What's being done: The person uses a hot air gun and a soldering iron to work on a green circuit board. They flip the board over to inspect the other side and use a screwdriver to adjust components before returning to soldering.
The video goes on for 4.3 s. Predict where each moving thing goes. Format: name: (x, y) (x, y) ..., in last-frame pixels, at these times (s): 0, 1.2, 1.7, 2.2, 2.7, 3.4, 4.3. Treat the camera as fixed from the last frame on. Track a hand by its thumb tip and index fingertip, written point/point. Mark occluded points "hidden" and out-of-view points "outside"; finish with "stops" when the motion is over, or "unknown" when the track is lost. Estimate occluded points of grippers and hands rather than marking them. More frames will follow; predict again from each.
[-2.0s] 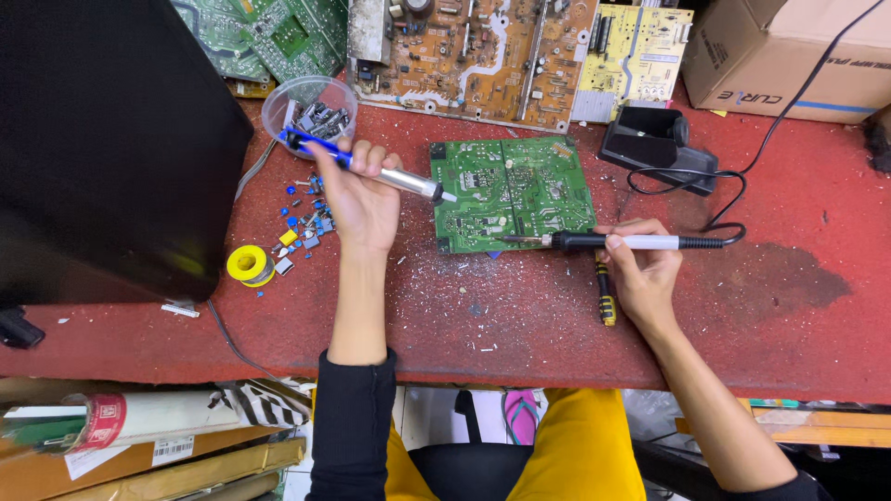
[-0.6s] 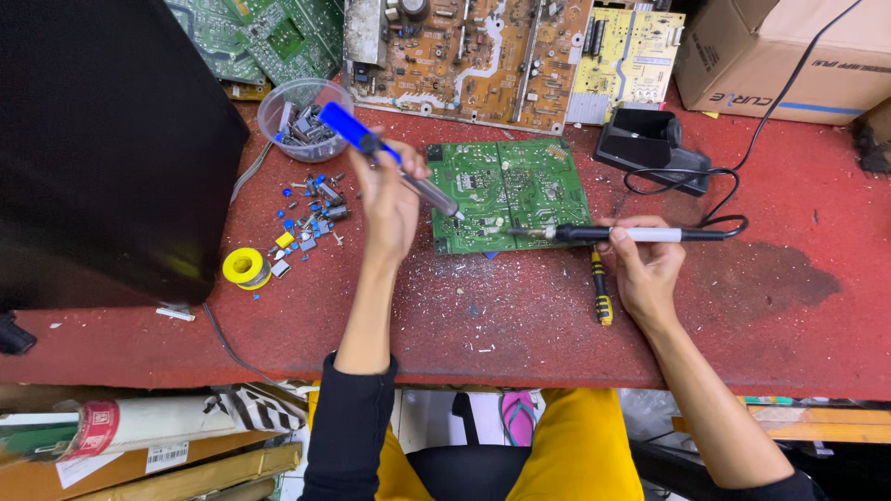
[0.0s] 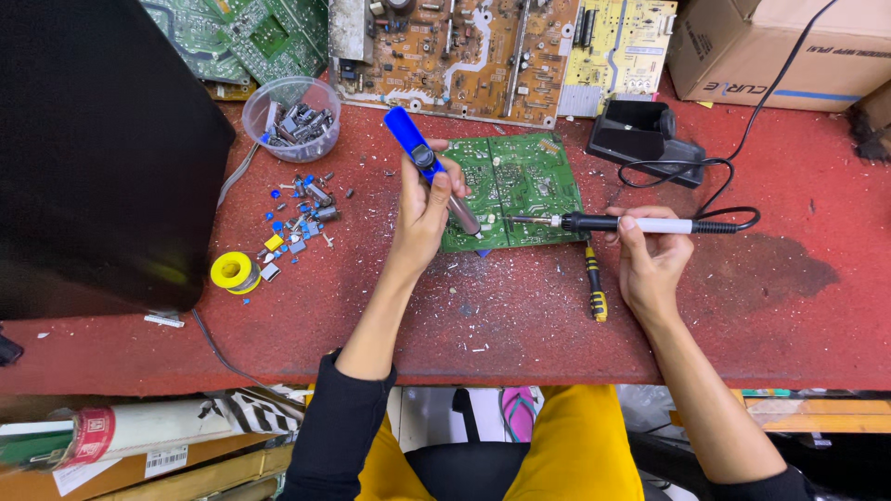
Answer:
blue and silver desoldering pump: (436, 174) (387, 169) (374, 167) (371, 166) (352, 166) (350, 168) (364, 173)
white and black soldering iron: (618, 224) (610, 228) (599, 229) (601, 228) (595, 224) (486, 143) (587, 199)
left hand: (442, 173)/(446, 146) (400, 163)/(387, 141) (385, 160)/(372, 137) (382, 158)/(369, 138) (359, 157)/(346, 137) (346, 154)/(339, 145) (343, 146)/(339, 133)
right hand: (626, 216)/(629, 214) (613, 223)/(617, 219) (600, 224)/(604, 220) (604, 222)/(608, 218) (597, 216)/(601, 216) (468, 160)/(471, 143) (586, 193)/(588, 188)

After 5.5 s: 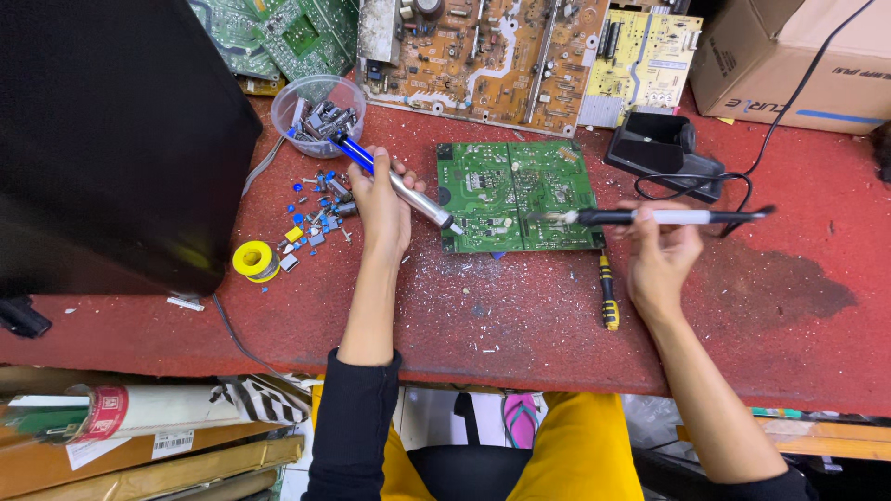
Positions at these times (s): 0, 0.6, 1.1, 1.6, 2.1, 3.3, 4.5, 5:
blue and silver desoldering pump: (397, 184) (397, 184) (397, 185) (396, 184) (395, 184) (383, 197) (401, 165) (411, 161)
white and black soldering iron: (638, 217) (662, 215) (660, 216) (659, 222) (665, 222) (656, 227) (660, 218) (662, 214)
left hand: (384, 150)/(376, 148) (383, 151)/(374, 150) (381, 150)/(373, 149) (380, 153)/(372, 151) (378, 150)/(374, 153) (294, 165)/(361, 190) (405, 151)/(398, 143) (431, 154)/(404, 145)
right hand: (645, 208)/(646, 204) (673, 201)/(677, 205) (674, 204)/(678, 207) (663, 209)/(670, 214) (676, 212)/(681, 217) (666, 215)/(670, 222) (671, 207)/(676, 212) (669, 200)/(673, 204)

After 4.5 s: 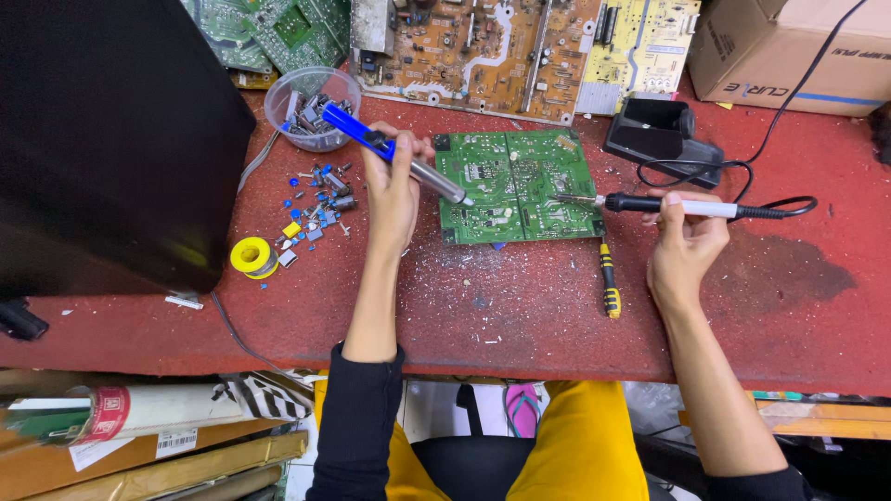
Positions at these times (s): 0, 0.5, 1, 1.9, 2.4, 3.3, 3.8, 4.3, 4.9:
blue and silver desoldering pump: (400, 156) (410, 152) (509, 109) (509, 115) (523, 122) (522, 123) (545, 128) (432, 107) (421, 112)
white and black soldering iron: (661, 205) (663, 200) (661, 171) (661, 171) (660, 171) (673, 167) (673, 169) (657, 173) (659, 182)
left hand: (403, 142)/(396, 134) (429, 145)/(402, 135) (530, 114)/(508, 81) (527, 122)/(515, 93) (540, 129)/(529, 101) (539, 130)/(528, 101) (557, 135)/(556, 103) (428, 90)/(418, 82) (394, 82)/(398, 87)
right hand: (673, 193)/(678, 198) (670, 186)/(674, 190) (661, 158)/(668, 158) (662, 159)/(672, 159) (661, 158)/(671, 159) (681, 153)/(691, 153) (682, 153)/(693, 155) (661, 160)/(672, 159) (661, 171)/(675, 170)

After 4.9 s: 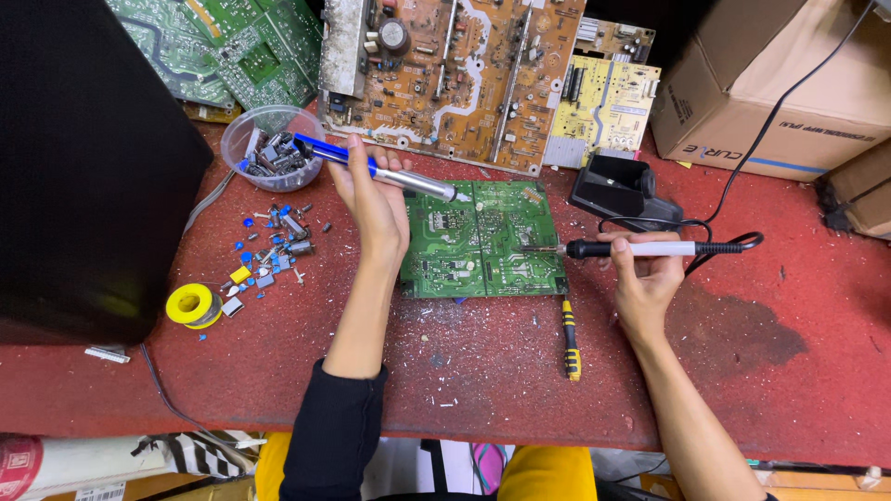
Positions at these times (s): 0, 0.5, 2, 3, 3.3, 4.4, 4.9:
blue and silver desoldering pump: (380, 168) (380, 168) (377, 176) (375, 172) (372, 164) (363, 178) (359, 162)
white and black soldering iron: (618, 249) (610, 266) (618, 244) (616, 244) (616, 247) (629, 237) (627, 243)
left hand: (352, 139)/(357, 142) (349, 139)/(354, 142) (286, 156)/(343, 165) (328, 147)/(343, 145) (336, 142)/(323, 153) (310, 150)/(348, 143) (324, 141)/(313, 153)
right hand: (620, 238)/(633, 238) (600, 260)/(622, 261) (622, 234)/(635, 232) (614, 246)/(615, 232) (611, 246)/(617, 237) (635, 232)/(636, 225) (629, 238)/(635, 234)

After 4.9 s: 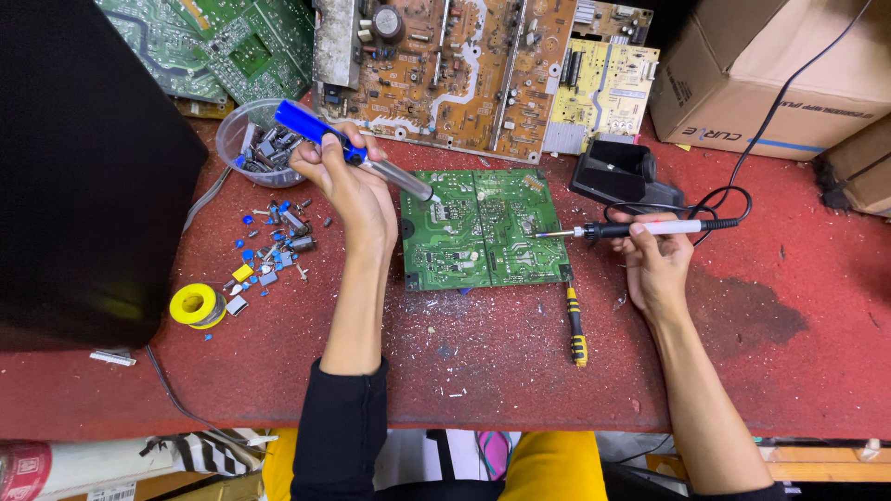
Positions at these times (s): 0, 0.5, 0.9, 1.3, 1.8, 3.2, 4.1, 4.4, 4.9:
blue and silver desoldering pump: (361, 154) (366, 150) (369, 151) (387, 145) (425, 153) (455, 158) stops
left hand: (325, 134)/(313, 147) (349, 133)/(347, 120) (362, 135)/(349, 125) (407, 134)/(372, 120) (446, 148)/(421, 127) (470, 163)/(447, 136) stops

